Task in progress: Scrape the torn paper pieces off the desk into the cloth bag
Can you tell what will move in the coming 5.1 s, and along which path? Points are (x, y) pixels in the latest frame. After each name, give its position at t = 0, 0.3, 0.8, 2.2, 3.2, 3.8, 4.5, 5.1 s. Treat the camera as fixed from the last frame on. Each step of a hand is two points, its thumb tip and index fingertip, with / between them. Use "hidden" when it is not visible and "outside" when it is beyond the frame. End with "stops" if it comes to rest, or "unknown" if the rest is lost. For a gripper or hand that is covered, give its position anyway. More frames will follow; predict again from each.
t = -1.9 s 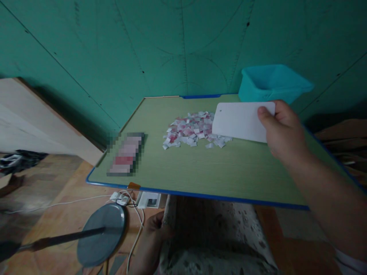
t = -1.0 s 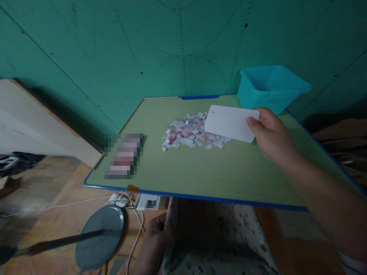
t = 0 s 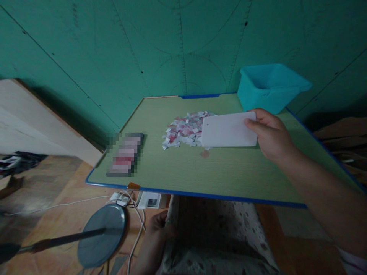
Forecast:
white plastic scraper: (229, 130) (228, 135) (229, 135) (226, 145) (220, 163) (219, 145) (214, 163) (212, 179)
pink paper scrap: (205, 154) (205, 158) (204, 157) (205, 172) hidden (204, 173) (202, 184) hidden
left hand: (178, 232)/(182, 218) (179, 228)/(179, 225) (179, 231)/(182, 219) (180, 230)/(181, 223) (179, 229)/(180, 221) (180, 229)/(180, 226) (180, 230)/(181, 223) (183, 228)/(181, 222)
right hand: (242, 120)/(242, 119) (240, 125)/(238, 124) (241, 123)/(239, 122) (238, 130)/(235, 129) (228, 150)/(227, 149) (232, 142)/(233, 133) (227, 158)/(225, 154) (229, 173)/(226, 172)

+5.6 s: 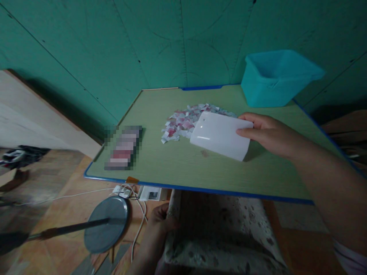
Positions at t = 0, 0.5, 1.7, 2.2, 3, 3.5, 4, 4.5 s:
white plastic scraper: (221, 135) (217, 147) (213, 167) (214, 137) (229, 120) (236, 117) (225, 121) (219, 127)
pink paper scrap: (205, 153) (203, 166) (205, 191) hidden hidden hidden hidden hidden
right hand: (235, 132)/(232, 130) (229, 141)/(226, 141) (228, 162)/(229, 162) (231, 137)/(228, 135) (242, 112)/(241, 113) (248, 110)/(248, 111) (239, 116)/(239, 117) (230, 125)/(229, 125)

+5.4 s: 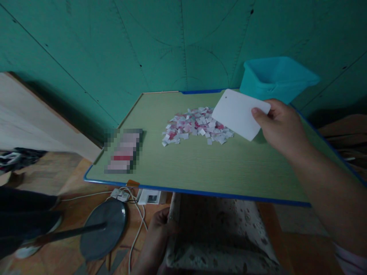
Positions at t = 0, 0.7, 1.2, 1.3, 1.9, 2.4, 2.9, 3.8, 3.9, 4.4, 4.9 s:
white plastic scraper: (240, 114) (254, 116) (250, 113) (248, 117) (235, 120) (231, 124) (231, 124) (217, 138) (214, 141) (220, 127) (218, 141)
pile of torn paper pieces: (196, 126) (196, 126) (196, 126) (196, 126) (196, 126) (190, 127) (191, 127) (185, 127) (189, 123) (184, 128) (191, 123)
left hand: (181, 228)/(182, 218) (180, 227)/(182, 215) (181, 228)/(182, 218) (182, 228)/(184, 216) (180, 228)/(181, 220) (179, 228)/(180, 223) (179, 228)/(180, 223) (179, 229)/(180, 222) (180, 228)/(178, 225) (179, 228)/(176, 225) (180, 227)/(180, 222)
right hand: (253, 111)/(252, 111) (267, 106)/(267, 109) (264, 106)/(263, 108) (261, 109)/(261, 110) (248, 113)/(247, 114) (244, 116)/(243, 118) (244, 116)/(244, 117) (231, 131)/(230, 131) (227, 135)/(226, 136) (232, 124)/(232, 125) (229, 131)/(231, 134)

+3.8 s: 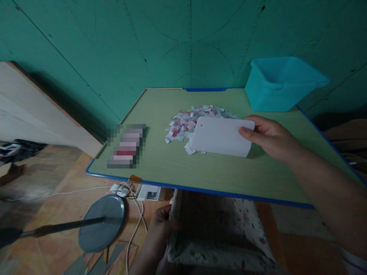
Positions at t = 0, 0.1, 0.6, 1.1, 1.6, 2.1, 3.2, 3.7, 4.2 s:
white plastic scraper: (222, 136) (219, 139) (225, 125) (223, 140) (233, 124) (231, 129) (223, 137) (227, 132) (226, 136)
right hand: (237, 130)/(236, 130) (233, 134)/(231, 135) (238, 123)/(238, 124) (234, 130)/(237, 133) (247, 117)/(249, 121) (244, 122)/(247, 126) (236, 130)/(237, 131) (240, 125)/(241, 127) (239, 128)/(241, 130)

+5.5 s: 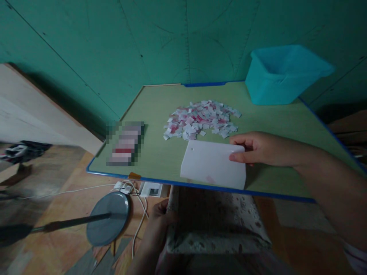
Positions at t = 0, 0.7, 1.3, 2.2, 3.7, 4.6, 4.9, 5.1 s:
white plastic scraper: (214, 164) (215, 154) (213, 162) (218, 132) (224, 119) (218, 129) (221, 123) (218, 126)
patterned cloth bag: (216, 221) (217, 222) (210, 224) (211, 235) (227, 233) (215, 226) (218, 227) (223, 228)
left hand: (179, 217)/(179, 211) (178, 218)/(178, 213) (169, 217)/(170, 207) (168, 235)/(178, 203) (178, 224)/(181, 190) (175, 211)/(171, 187) (179, 216)/(175, 189) (182, 218)/(179, 190)
right hand: (227, 160)/(235, 159) (228, 148)/(232, 151) (229, 155)/(235, 157) (234, 129)/(236, 132) (239, 115)/(242, 121) (236, 122)/(234, 122) (238, 119)/(236, 119) (236, 121)/(235, 121)

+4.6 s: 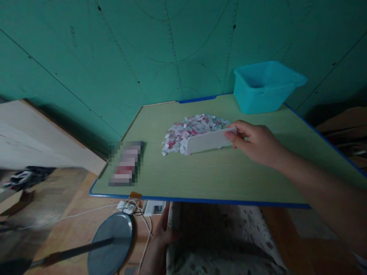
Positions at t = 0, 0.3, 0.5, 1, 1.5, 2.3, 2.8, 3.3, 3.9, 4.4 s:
white plastic scraper: (211, 141) (213, 136) (211, 139) (210, 142) (212, 144) (213, 145) (212, 145) (210, 147) (211, 146) (209, 159)
patterned cloth bag: (221, 243) (224, 244) (228, 245) (229, 245) (229, 246) (228, 245) (227, 244) (225, 244) (225, 244) (222, 241)
pink paper scrap: hidden (189, 152) (187, 155) (187, 159) (187, 161) (186, 161) (188, 164) (187, 166) (190, 171) (190, 187)
left hand: (178, 230)/(173, 203) (182, 235)/(177, 206) (185, 236)/(180, 206) (187, 234)/(182, 203) (188, 236)/(183, 204) (187, 237)/(180, 208) (186, 238)/(182, 203) (186, 238)/(182, 204) (186, 239)/(178, 208) (182, 237)/(178, 204)
right hand: (226, 134)/(225, 134) (228, 132)/(227, 131) (226, 133)/(226, 133) (225, 135)/(226, 135) (226, 137)/(228, 137) (227, 137)/(230, 138) (227, 138)/(230, 140) (225, 140)/(229, 142) (224, 138)/(232, 143) (221, 147)/(227, 150)

